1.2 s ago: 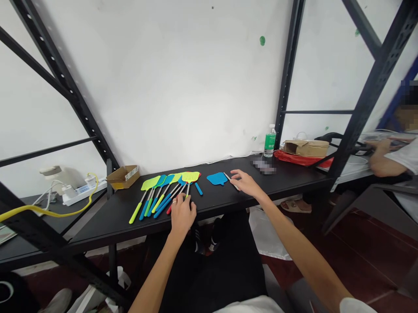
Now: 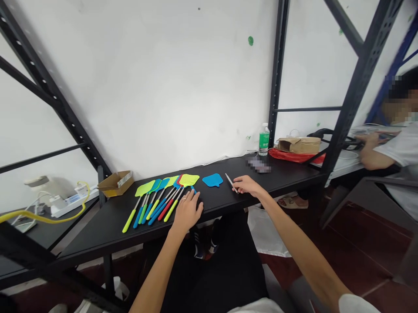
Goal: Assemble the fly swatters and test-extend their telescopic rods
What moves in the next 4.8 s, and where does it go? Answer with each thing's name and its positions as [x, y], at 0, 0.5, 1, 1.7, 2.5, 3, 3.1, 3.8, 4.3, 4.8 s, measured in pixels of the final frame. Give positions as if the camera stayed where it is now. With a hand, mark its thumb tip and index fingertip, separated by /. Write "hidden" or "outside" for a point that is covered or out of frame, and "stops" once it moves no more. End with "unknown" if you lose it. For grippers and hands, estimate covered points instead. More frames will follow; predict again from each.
telescopic metal rod: [231, 182] [228, 178] [222, 175] [224, 183] [220, 186] [220, 187] [216, 181] [170, 173] [202, 178] [213, 188]
blue handle grip: [194, 190] [196, 201] [193, 198] [198, 200] [197, 200] [197, 201] [195, 199] [183, 200] [192, 199] [195, 200]
left hand: [202, 204]/[201, 195] [190, 206]/[192, 197] [190, 205]/[191, 202] [191, 206]/[192, 204] [192, 206]/[193, 204] [192, 206]/[195, 204] [191, 206]/[194, 205] [189, 204]/[189, 203] [191, 206]/[194, 203] [191, 204]/[194, 201]
right hand: [233, 187]/[231, 182] [229, 183]/[230, 176] [219, 184]/[217, 180] [220, 182]/[216, 186] [215, 187]/[215, 189] [216, 187]/[213, 188] [217, 185]/[214, 187] [217, 185]/[215, 189] [217, 184]/[215, 188] [218, 183]/[217, 186]

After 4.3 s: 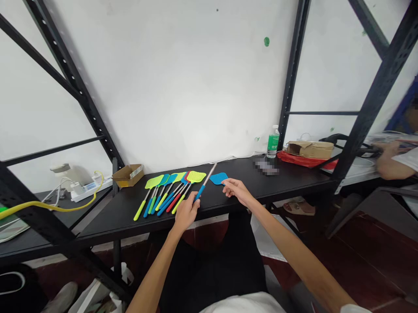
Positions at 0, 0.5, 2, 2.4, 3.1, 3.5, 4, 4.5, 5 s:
blue fly swatter head: [219, 178] [219, 178] [217, 185] [210, 198] [230, 166] [243, 165] [237, 169] stops
telescopic metal rod: [210, 175] [220, 185] [212, 184] [212, 184] [211, 183] [212, 182] [212, 182] [211, 183] [210, 185]
left hand: [198, 200]/[200, 198] [198, 199]/[201, 196] [193, 196]/[195, 191] [193, 195]/[195, 191] [192, 195]/[195, 190] [192, 195]/[195, 190] [192, 195]/[195, 190] [191, 196]/[194, 191] [190, 196]/[193, 194]
right hand: [225, 182]/[222, 185] [226, 181]/[224, 183] [216, 200]/[218, 189] [217, 209]/[215, 202] [241, 171]/[241, 173] [235, 174]/[235, 175] [230, 178]/[231, 181] [230, 179]/[232, 184] [230, 182]/[230, 187]

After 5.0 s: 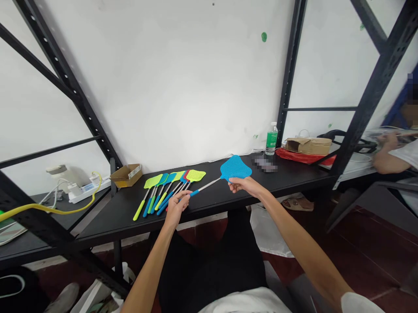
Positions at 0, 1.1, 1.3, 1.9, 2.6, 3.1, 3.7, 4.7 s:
lime green fly swatter: [188, 185] [188, 185] [188, 185] [188, 185] [188, 185] [188, 185] [201, 185] [209, 181]
blue fly swatter head: [235, 169] [196, 172] [200, 172] [209, 174] [208, 174] [208, 174] [210, 173] [215, 170]
telescopic metal rod: [209, 183] [189, 186] [194, 184] [201, 185] [200, 185] [200, 185] [207, 184] [217, 181]
blue handle grip: [193, 194] [190, 193] [190, 193] [195, 194] [190, 200] [190, 200] [205, 200] [219, 194]
bunch of colorful fly swatters: [162, 190] [162, 190] [162, 190] [162, 190] [164, 188] [169, 187] [183, 186] [191, 185]
left hand: [190, 195]/[192, 193] [188, 199]/[193, 194] [190, 202]/[195, 198] [195, 201]/[196, 198] [162, 197]/[153, 192] [174, 199]/[169, 192] [200, 202]/[193, 192] [209, 208]/[208, 195]
right hand: [229, 180]/[229, 185] [221, 185]/[221, 189] [221, 185]/[221, 190] [221, 187]/[221, 190] [221, 187]/[221, 190] [220, 188]/[220, 191] [220, 188]/[219, 191] [214, 203]/[212, 190]

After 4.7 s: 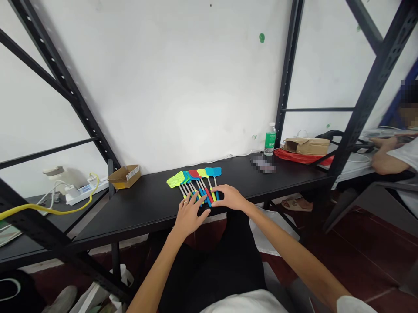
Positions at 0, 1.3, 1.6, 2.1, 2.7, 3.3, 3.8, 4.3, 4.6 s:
lime green fly swatter: [207, 183] [205, 182] [206, 181] [197, 181] stops
blue fly swatter head: [214, 171] [234, 156] [243, 159] [244, 159] [228, 165] [228, 174] [228, 172] [231, 170] [233, 169]
telescopic metal rod: [216, 183] [229, 176] [230, 181] [231, 181] [214, 193] [209, 194] [210, 195] [211, 192] [214, 192]
blue handle grip: [217, 196] [226, 198] [220, 202] [222, 202] hidden hidden hidden hidden hidden
bunch of colorful fly swatters: [189, 186] [182, 186] [182, 186] [176, 185] [173, 188] stops
left hand: [208, 210]/[206, 196] [200, 203]/[203, 199] [199, 205]/[207, 196] [189, 203]/[194, 196] [213, 200]/[216, 196] [207, 200]/[207, 203] [208, 198]/[208, 210] [208, 200]/[206, 200] [209, 199]/[210, 212]
right hand: [212, 204]/[210, 191] [226, 183]/[227, 184] [232, 171]/[228, 175] [234, 167]/[231, 176] [217, 179]/[211, 189] [213, 185]/[214, 189] [214, 183]/[215, 187] [216, 180]/[217, 184] [218, 179]/[219, 183]

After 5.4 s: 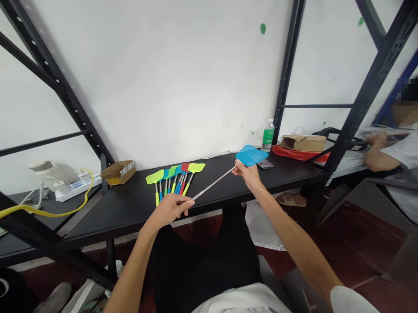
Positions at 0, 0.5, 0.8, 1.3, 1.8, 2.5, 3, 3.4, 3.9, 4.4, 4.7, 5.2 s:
blue fly swatter head: [251, 156] [248, 157] [241, 158] [238, 162] [236, 154] [246, 155] [255, 155] [258, 158] [263, 154] [266, 153] [273, 152] [281, 151]
telescopic metal rod: [212, 184] [206, 186] [204, 191] [202, 193] [204, 192] [206, 193] [203, 189] [201, 185] stops
blue handle grip: hidden hidden hidden [142, 243] [152, 249] [147, 236] [143, 227] [141, 216] [144, 218] [139, 217] [135, 218] [126, 219]
left hand: [195, 202]/[194, 211] [192, 200]/[190, 206] [199, 197]/[202, 198] [200, 197]/[193, 209] [204, 195]/[205, 198] [203, 198]/[200, 207] [192, 197]/[190, 204] [188, 194]/[186, 193] [191, 195]/[190, 196] [185, 196]/[186, 196] [182, 198]/[182, 198] [173, 201]/[174, 203]
right hand: [236, 161]/[236, 165] [241, 157]/[231, 163] [234, 161]/[224, 168] [229, 166]/[219, 173] [216, 175]/[208, 183] [227, 167]/[223, 176] [235, 161]/[232, 169] [227, 166]/[220, 175] [235, 161]/[229, 171] [239, 158]/[234, 168] [246, 155]/[241, 165] [254, 154]/[249, 163]

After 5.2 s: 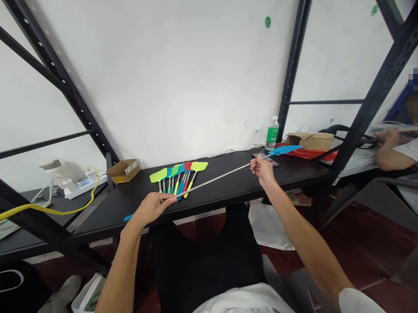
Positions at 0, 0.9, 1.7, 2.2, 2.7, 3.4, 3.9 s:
blue fly swatter head: [285, 150] [285, 152] [275, 154] [274, 155] [267, 156] [277, 156] [273, 157]
telescopic metal rod: [206, 183] [201, 182] [188, 172] [188, 174] [179, 175] [186, 179] [188, 179]
blue handle grip: [129, 217] [114, 214] [87, 195] [86, 197] [79, 201] [85, 205] [97, 203]
left hand: [175, 200]/[176, 201] [160, 200]/[159, 201] [140, 179]/[146, 188] [139, 181]/[140, 191] [135, 185]/[136, 190] [128, 187]/[130, 199] [140, 185]/[143, 198]
right hand: [257, 152]/[252, 161] [260, 153]/[255, 160] [247, 157]/[244, 160] [251, 153]/[246, 162] [257, 153]/[250, 158] [272, 153]/[267, 161] [266, 154]/[262, 162]

